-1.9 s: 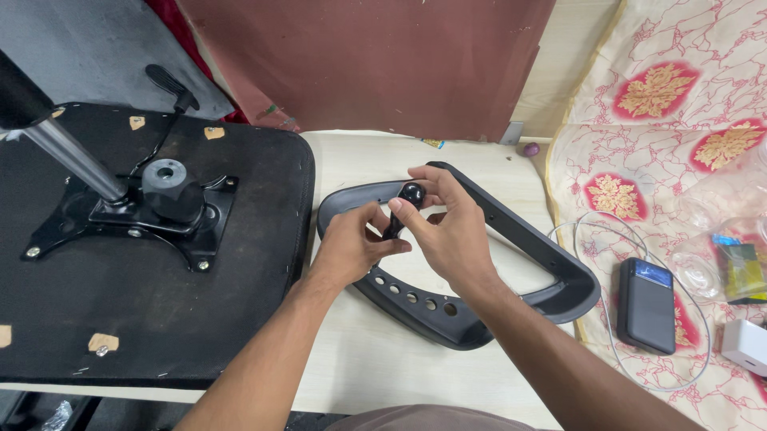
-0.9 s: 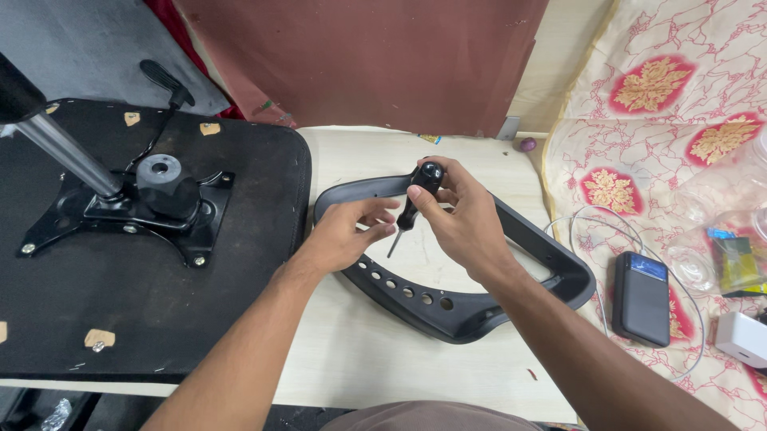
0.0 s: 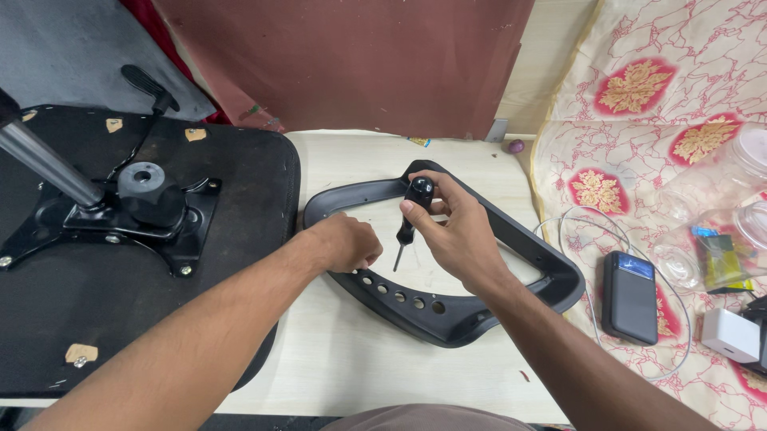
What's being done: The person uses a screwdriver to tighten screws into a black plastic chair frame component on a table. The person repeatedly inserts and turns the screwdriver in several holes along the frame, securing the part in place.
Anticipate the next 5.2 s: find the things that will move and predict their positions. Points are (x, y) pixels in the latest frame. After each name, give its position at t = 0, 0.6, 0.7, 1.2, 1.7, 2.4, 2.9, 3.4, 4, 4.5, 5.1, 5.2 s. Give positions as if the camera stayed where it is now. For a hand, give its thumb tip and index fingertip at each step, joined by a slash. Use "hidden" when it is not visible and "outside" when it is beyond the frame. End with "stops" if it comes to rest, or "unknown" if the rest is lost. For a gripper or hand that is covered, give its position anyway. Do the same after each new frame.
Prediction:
black-handled screwdriver: (412, 213) (411, 210) (409, 209) (398, 213) (393, 215) (395, 213) (403, 210) (403, 218) (416, 224) (457, 228) (481, 244) (485, 246)
left hand: (363, 268)/(359, 266) (359, 258)/(365, 264) (358, 256)/(366, 263) (348, 252)/(361, 265) (345, 253)/(359, 265) (339, 259)/(359, 268) (364, 269)/(352, 273) (360, 267)/(362, 270) (373, 261)/(376, 256) (436, 286)/(438, 281) (451, 287)/(444, 293) (450, 287)/(446, 293)
right hand: (405, 204)/(414, 182) (409, 197)/(417, 179) (407, 196)/(415, 178) (396, 204)/(401, 186) (389, 205)/(394, 189) (398, 205)/(398, 177) (407, 201)/(406, 174) (399, 207)/(403, 180) (407, 199)/(414, 180) (451, 212)/(457, 188) (476, 235)/(482, 210) (477, 240)/(484, 214)

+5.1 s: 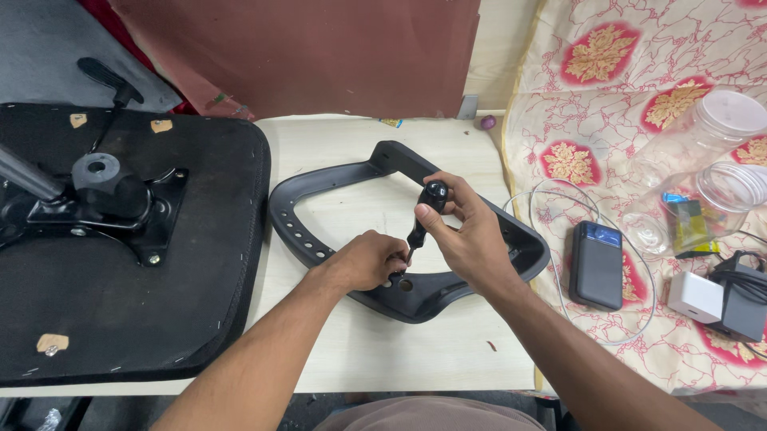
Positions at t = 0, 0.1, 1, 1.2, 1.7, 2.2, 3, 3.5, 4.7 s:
black-handled screwdriver: (424, 218) (427, 220) (409, 226) (411, 227) (416, 227) (411, 231) (408, 228) (405, 229) (412, 229)
left hand: (405, 264)/(400, 270) (405, 263)/(402, 269) (408, 261)/(401, 263) (410, 260)/(402, 260) (414, 265)/(399, 265) (417, 256)/(419, 240) (409, 256)/(413, 248) (425, 254)/(393, 253) (428, 261)/(405, 253)
right hand: (417, 209)/(426, 184) (418, 214)/(427, 188) (409, 226)/(404, 194) (415, 215)/(406, 193) (422, 210)/(405, 199) (430, 208)/(418, 206) (432, 196)/(415, 202) (415, 201)/(396, 203) (431, 194)/(420, 205)

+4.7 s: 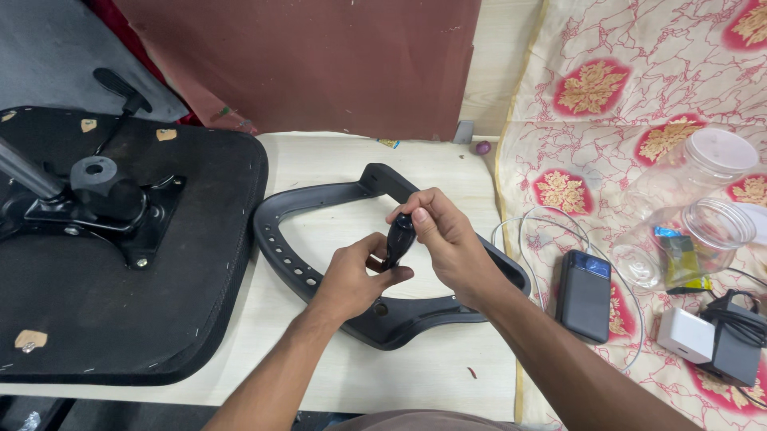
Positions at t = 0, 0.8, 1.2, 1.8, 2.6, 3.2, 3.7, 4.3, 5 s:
left hand: (414, 274)/(392, 265) (419, 275)/(394, 270) (413, 268)/(407, 254) (414, 271)/(393, 269) (402, 269)/(400, 259) (408, 276)/(387, 265) (405, 272)/(399, 262) (393, 269)/(400, 252) (401, 280)/(385, 269)
right hand: (415, 208)/(404, 218) (411, 223)/(401, 224) (411, 226)/(404, 217) (409, 225)/(396, 216) (413, 225)/(405, 218) (403, 226)/(383, 218) (421, 220)/(405, 205) (412, 214)/(388, 211) (404, 224)/(398, 217)

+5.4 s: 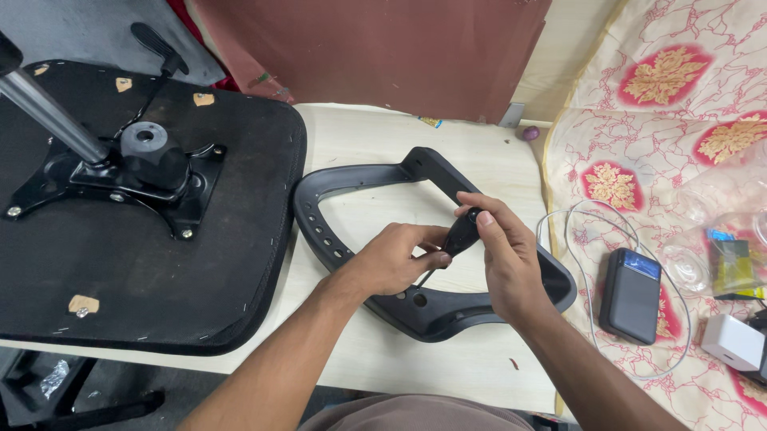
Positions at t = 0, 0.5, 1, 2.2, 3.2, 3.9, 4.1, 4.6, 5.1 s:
left hand: (451, 263)/(462, 242) (458, 271)/(448, 252) (453, 272)/(447, 253) (464, 275)/(444, 255) (454, 274)/(459, 256) (454, 279)/(450, 255) (453, 274)/(456, 259) (460, 281)/(442, 264) (443, 276)/(446, 239)
right hand: (483, 216)/(462, 200) (470, 221)/(465, 212) (491, 221)/(472, 217) (485, 222)/(470, 214) (480, 228)/(461, 219) (471, 239)/(458, 223) (480, 237)/(461, 217) (464, 241)/(458, 221) (484, 238)/(468, 221)

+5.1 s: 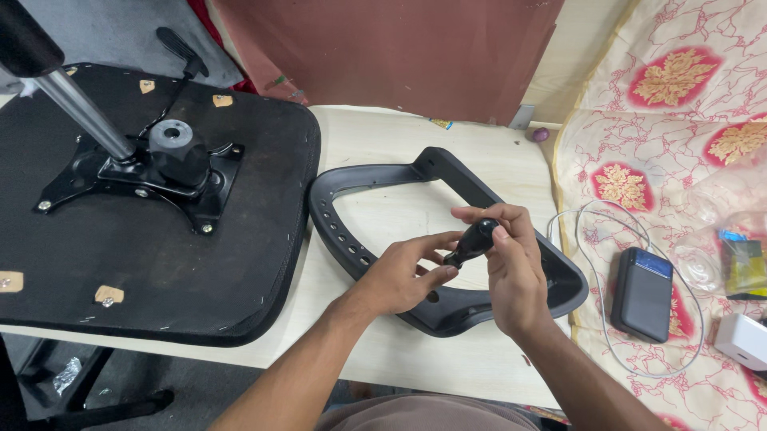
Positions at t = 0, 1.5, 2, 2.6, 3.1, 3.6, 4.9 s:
black-handled screwdriver: (470, 244) (459, 238) (428, 227) (372, 219) (358, 219) stops
black plastic chair armrest frame: (445, 243) (439, 241) (405, 237) (329, 230) stops
left hand: (458, 272)/(461, 237) (352, 248)/(347, 253) (316, 262)/(312, 266) (241, 262)/(240, 270) (245, 246)/(215, 249) (362, 247)/(364, 231) (362, 247)/(366, 227)
right hand: (500, 234)/(484, 218) (453, 240)/(470, 198) (426, 226)/(436, 185) (377, 215)/(381, 174) (366, 217)/(374, 168) (370, 212)/(366, 184) (375, 204)/(368, 188)

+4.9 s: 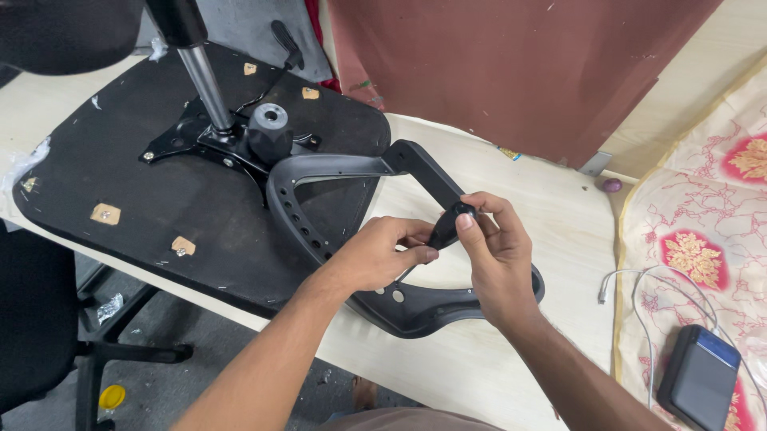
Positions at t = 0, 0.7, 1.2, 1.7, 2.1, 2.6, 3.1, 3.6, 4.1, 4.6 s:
black-handled screwdriver: (445, 230) (441, 233) (437, 229) (451, 232) (466, 230) (469, 232) (514, 238) (542, 253) (539, 258) (542, 260)
left hand: (437, 258)/(442, 240) (430, 265)/(431, 249) (434, 264)/(435, 243) (423, 268)/(430, 240) (397, 280)/(398, 280) (395, 278)/(388, 284) (425, 264)/(431, 262) (471, 285)/(490, 281) (475, 285)/(488, 284) (524, 282)/(533, 266)
right hand: (464, 220)/(460, 203) (464, 222)/(442, 191) (451, 226)/(450, 190) (447, 229)/(459, 197) (464, 225)/(481, 195) (468, 228)/(484, 198) (510, 230)/(528, 200) (537, 246)/(557, 221) (535, 261)/(561, 226) (539, 265)/(558, 229)

